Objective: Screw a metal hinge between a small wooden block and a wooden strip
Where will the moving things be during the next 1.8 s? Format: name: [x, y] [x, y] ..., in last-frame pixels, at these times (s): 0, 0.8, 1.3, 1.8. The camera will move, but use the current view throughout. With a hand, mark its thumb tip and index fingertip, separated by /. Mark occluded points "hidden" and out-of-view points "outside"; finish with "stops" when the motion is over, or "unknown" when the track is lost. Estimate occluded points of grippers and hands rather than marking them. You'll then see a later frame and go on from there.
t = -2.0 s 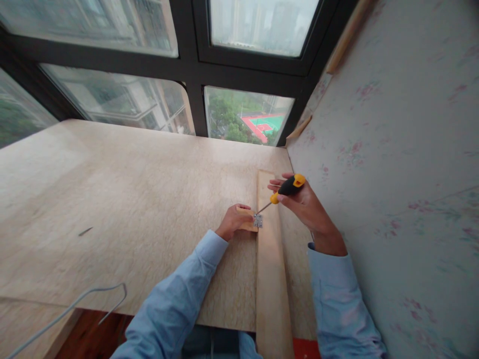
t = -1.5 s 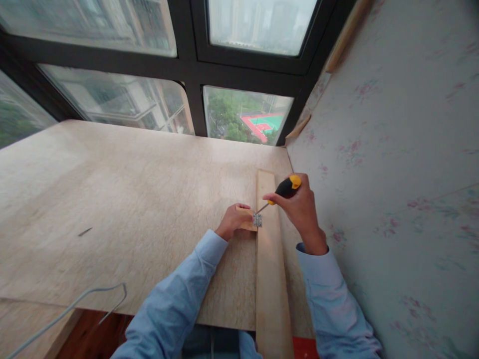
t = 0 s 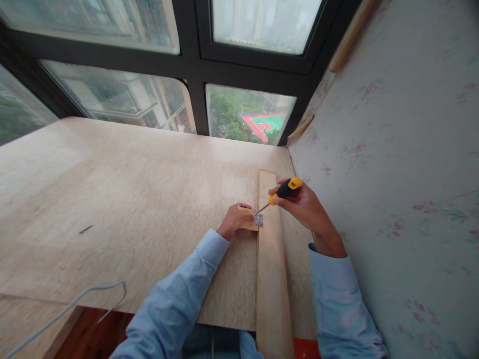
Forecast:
black and yellow screwdriver: [283, 192] [290, 187] [291, 217] [291, 218]
right hand: [273, 198]/[281, 185] [278, 186]/[295, 184] [282, 212]/[287, 208] [283, 217]/[287, 211]

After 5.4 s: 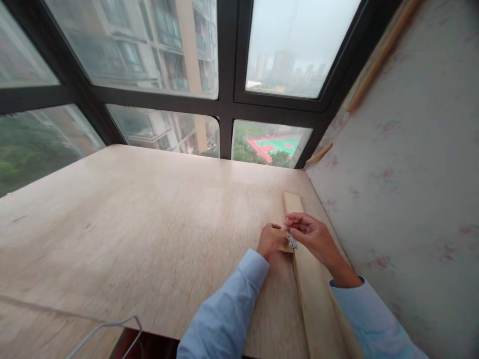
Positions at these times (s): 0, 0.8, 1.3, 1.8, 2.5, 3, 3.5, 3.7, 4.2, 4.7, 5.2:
black and yellow screwdriver: hidden [328, 239] [328, 239] [328, 239] [328, 239] [325, 245] [336, 231] [342, 231] [344, 221] [340, 220] [338, 221]
dark metal screw: [288, 232] [293, 237] [294, 240] [295, 241] hidden hidden hidden hidden hidden hidden hidden
right hand: [288, 228]/[286, 217] [299, 238]/[297, 226] [298, 243]/[295, 233] [301, 243]/[295, 237] [318, 235]/[315, 230] [322, 243]/[322, 243] [341, 232]/[334, 228] [342, 234]/[339, 225] [338, 226]/[338, 214] [335, 225]/[334, 214] [332, 227]/[333, 215]

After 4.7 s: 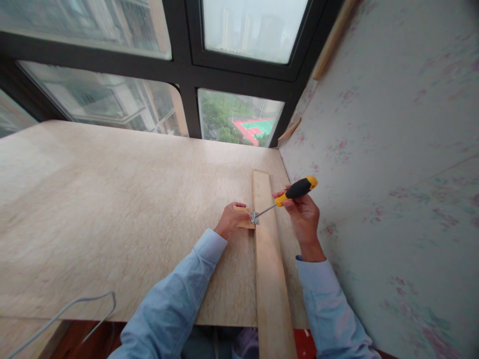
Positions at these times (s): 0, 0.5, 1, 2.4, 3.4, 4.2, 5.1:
black and yellow screwdriver: [290, 194] [288, 196] [282, 200] [278, 195] stops
right hand: [284, 200]/[286, 189] [282, 202]/[284, 190] [276, 208]/[277, 196] [271, 206]/[270, 183] [269, 205]/[273, 173] [268, 205]/[278, 179] [266, 207]/[269, 187]

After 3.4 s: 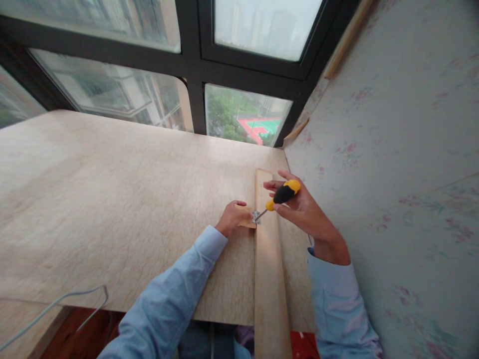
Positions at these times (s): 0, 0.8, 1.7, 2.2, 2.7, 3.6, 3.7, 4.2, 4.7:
right hand: [273, 205]/[278, 173] [271, 205]/[282, 179] [270, 207]/[273, 187] [271, 207]/[278, 187] [269, 205]/[277, 182] [269, 211]/[273, 187] [271, 213]/[273, 182] [268, 211]/[268, 194] [269, 208]/[271, 187]

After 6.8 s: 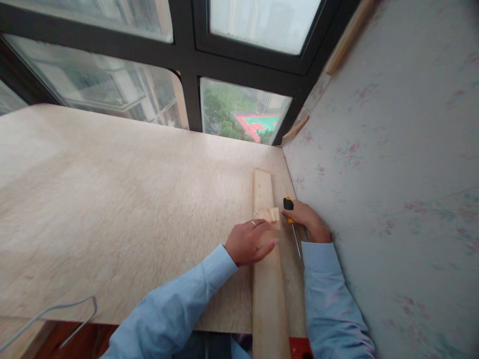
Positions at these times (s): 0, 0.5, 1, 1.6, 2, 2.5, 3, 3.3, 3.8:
small wooden block: [269, 216] [266, 221] [265, 222] [260, 218] [239, 220] [239, 220] [250, 217] stops
long wooden strip: [267, 262] [267, 262] [267, 262] [267, 262] [267, 262] [268, 264] [277, 254] [280, 252] [281, 256]
metal hinge: [254, 222] [256, 220] [253, 220] [248, 226] [249, 221] [249, 221] [261, 217] stops
left hand: [274, 240]/[274, 229] [268, 238]/[265, 244] [243, 213]/[235, 225] [232, 201]/[236, 209] [225, 202]/[228, 206] [234, 209]/[233, 205] [234, 210]/[233, 206] [234, 211]/[233, 206] [247, 226]/[243, 208]
right hand: [284, 212]/[288, 209] [282, 212]/[290, 207] [275, 232]/[275, 221] [266, 239]/[272, 222] [258, 254]/[260, 240] [254, 272]/[272, 244] [270, 263]/[284, 237] [271, 259]/[284, 236] [272, 263]/[282, 239]

